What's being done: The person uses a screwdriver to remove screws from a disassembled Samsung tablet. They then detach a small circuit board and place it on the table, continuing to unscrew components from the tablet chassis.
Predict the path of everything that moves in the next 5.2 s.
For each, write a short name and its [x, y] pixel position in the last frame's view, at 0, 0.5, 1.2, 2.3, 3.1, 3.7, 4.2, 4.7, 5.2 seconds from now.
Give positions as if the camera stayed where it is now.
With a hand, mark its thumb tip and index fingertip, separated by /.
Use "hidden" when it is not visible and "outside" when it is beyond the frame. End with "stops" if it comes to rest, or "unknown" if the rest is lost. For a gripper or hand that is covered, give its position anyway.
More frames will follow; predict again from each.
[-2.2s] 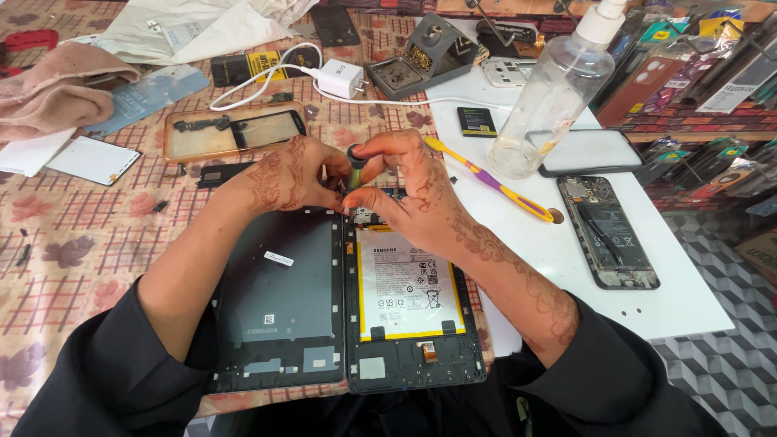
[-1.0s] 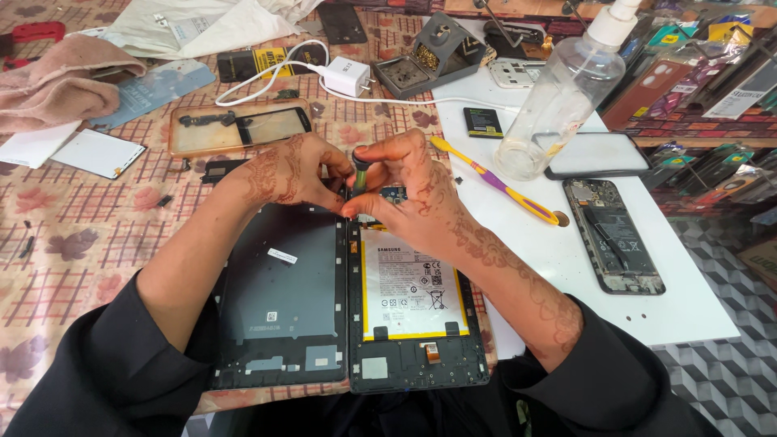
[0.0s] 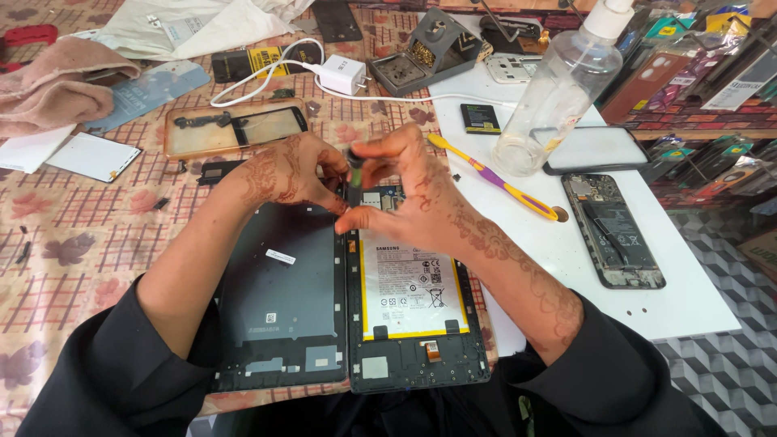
green and black screwdriver: [354, 181] [366, 168] [381, 151] [376, 161] [415, 143] stops
left hand: [355, 218]/[349, 191] [362, 198]/[359, 174] [328, 184]/[309, 154] [338, 183]/[319, 157] [342, 195]/[369, 195] [350, 194]/[370, 198] stops
right hand: [352, 225]/[372, 157] [362, 183]/[380, 138] [368, 173]/[407, 104] [369, 172]/[385, 129] [410, 150]/[421, 95] stops

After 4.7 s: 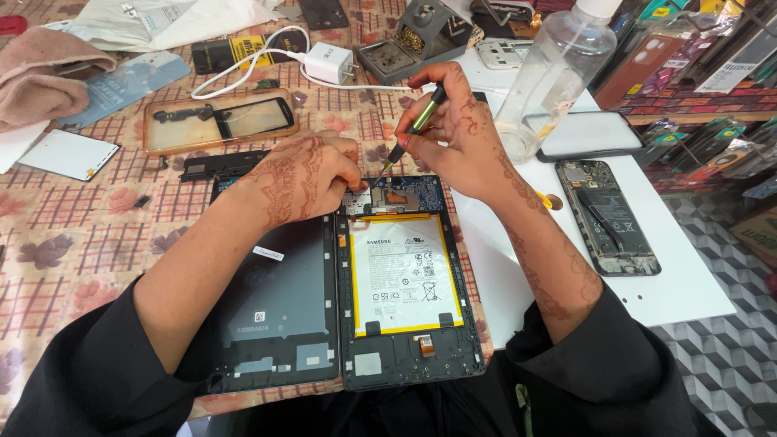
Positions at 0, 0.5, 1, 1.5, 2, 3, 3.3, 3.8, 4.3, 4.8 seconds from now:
green and black screwdriver: [409, 134] [409, 134] [397, 133] [381, 135] [382, 131] [372, 136] [381, 140] [370, 143] [387, 137] [390, 135]
left hand: [340, 182]/[356, 190] [341, 182]/[357, 189] [343, 182]/[358, 189] [343, 182]/[359, 188] [331, 187]/[359, 192] [332, 184]/[360, 189] [335, 182]/[361, 187] [344, 180]/[359, 179] [318, 179]/[320, 161] [251, 253]/[247, 227]
right hand: [401, 135]/[412, 79] [400, 135]/[413, 79] [392, 150]/[409, 72] [369, 144]/[387, 81] [370, 156]/[395, 81] [365, 146]/[376, 92] [362, 163]/[394, 102] [356, 165]/[373, 105] [371, 162]/[404, 105] [376, 152]/[410, 93]

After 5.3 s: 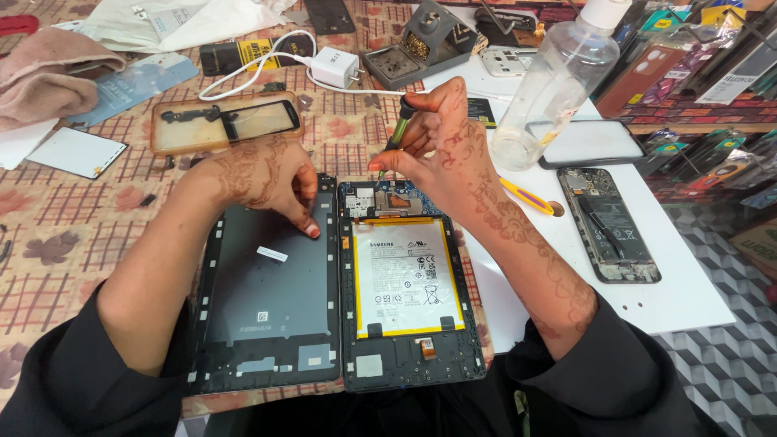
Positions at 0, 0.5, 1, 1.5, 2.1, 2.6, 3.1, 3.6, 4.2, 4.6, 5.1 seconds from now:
green and black screwdriver: [395, 138] [390, 139] [342, 182] [341, 183] [348, 174] [352, 171] [352, 172] [354, 170] [358, 170] [340, 193] [346, 196]
small blue circuit board: [269, 184] [269, 184] [269, 184] [269, 184] [269, 184] [281, 183] [265, 186] [273, 184] [283, 182] [291, 180] [345, 142]
left hand: [317, 241]/[304, 214] [308, 236]/[299, 210] [302, 238]/[293, 216] [304, 237]/[293, 215] [289, 182]/[283, 154] [282, 204]/[278, 169] [286, 175]/[284, 162] [312, 210]/[312, 180] [276, 250]/[280, 234] [318, 187]/[336, 187] [342, 152]/[351, 130]
right hand: [375, 158]/[416, 103] [384, 145]/[411, 100] [342, 188]/[362, 136] [345, 189]/[363, 141] [347, 183]/[373, 131] [352, 178]/[378, 124] [353, 175]/[379, 124] [354, 175]/[382, 123] [358, 171]/[386, 126] [357, 201]/[374, 175] [361, 171]/[370, 146]

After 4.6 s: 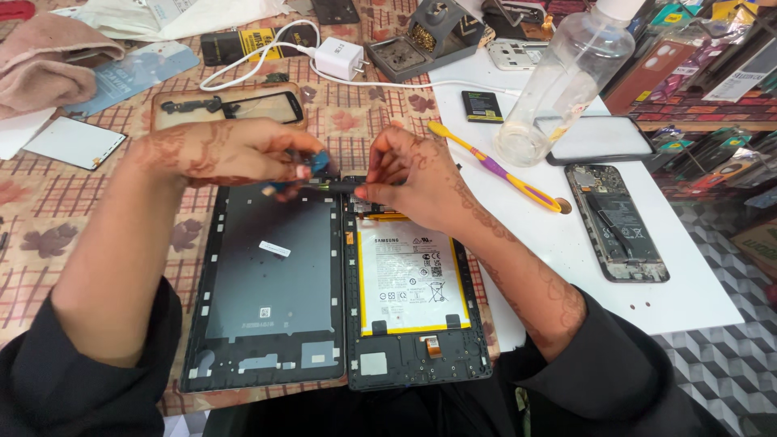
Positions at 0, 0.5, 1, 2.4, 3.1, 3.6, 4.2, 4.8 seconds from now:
small blue circuit board: [295, 174] [354, 134] [360, 128] [377, 145] [372, 151] [377, 162] [396, 192] [433, 358]
left hand: [320, 181]/[338, 181] [345, 146]/[355, 124] [331, 102]/[342, 107] [350, 175]/[368, 132] [334, 165]/[351, 126] [341, 195]/[363, 160] [336, 192]/[358, 156] [357, 226]/[390, 193]
right hand: [360, 196]/[377, 169] [364, 165]/[373, 140] [390, 150]/[372, 125] [379, 157]/[375, 126] [388, 151]/[380, 138] [398, 162]/[396, 132] [390, 208]/[387, 185] [466, 367]/[456, 337]

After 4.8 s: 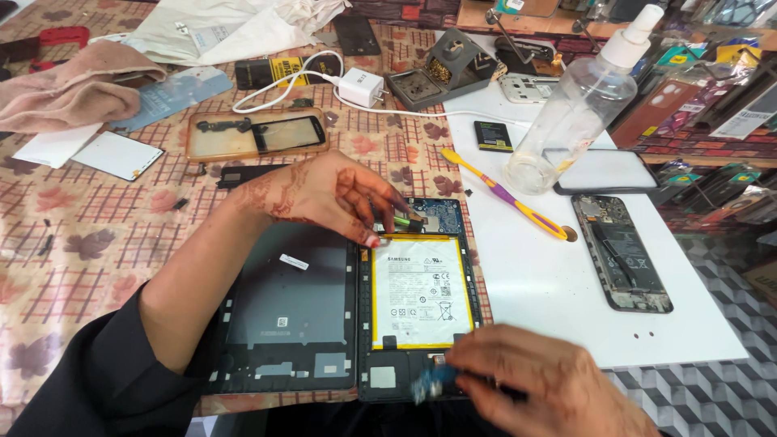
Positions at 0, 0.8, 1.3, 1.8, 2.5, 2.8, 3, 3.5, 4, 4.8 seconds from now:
green and black screwdriver: [396, 222] [382, 218] [354, 229] stops
black plastic speaker cover: [251, 175] [251, 175] [251, 175] [251, 175] [251, 175] [251, 175] [251, 175] [251, 175] [289, 174] [341, 170]
left hand: [369, 244]/[402, 213] [403, 248]/[422, 211] [405, 359]/[453, 202] [408, 391]/[485, 240] [406, 398]/[506, 267] [406, 398]/[506, 269] [405, 396]/[505, 271] [407, 395]/[504, 276] [302, 158]/[315, 152] [336, 193]/[358, 159]
right hand: [470, 389]/[461, 358] [463, 404]/[471, 388] [451, 414]/[468, 373] [455, 413]/[463, 387] [452, 413]/[453, 371] [452, 411]/[449, 378] [451, 411]/[449, 383] [459, 384]/[459, 384] [456, 391]/[454, 388] [458, 391]/[447, 372]

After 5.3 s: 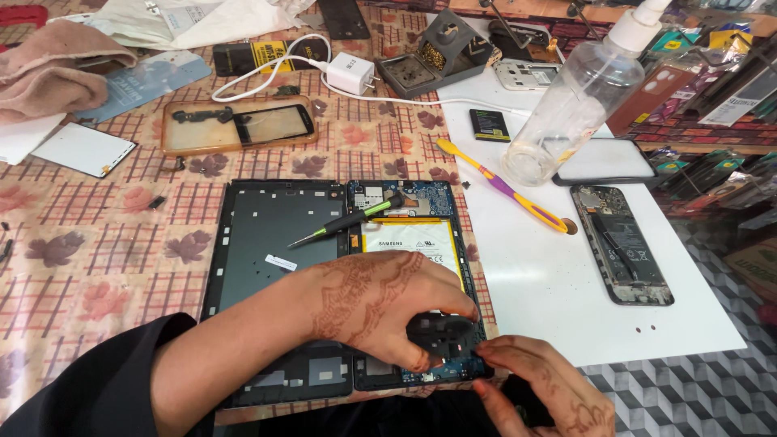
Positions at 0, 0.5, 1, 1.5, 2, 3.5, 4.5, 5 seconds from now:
black plastic speaker cover: [442, 336] [437, 361] [430, 362] [416, 359] [411, 360] [403, 359] [433, 360] [433, 360]
left hand: [429, 372]/[469, 321] [421, 369]/[447, 314] [387, 376]/[383, 324] [392, 369]/[384, 320] [386, 367]/[382, 316] stops
right hand: [476, 384]/[484, 349] [477, 381]/[475, 359] [452, 408]/[470, 359] [434, 399]/[430, 357] [428, 395]/[431, 357] [417, 392]/[409, 359] [475, 389]/[476, 336] [475, 387]/[475, 344]

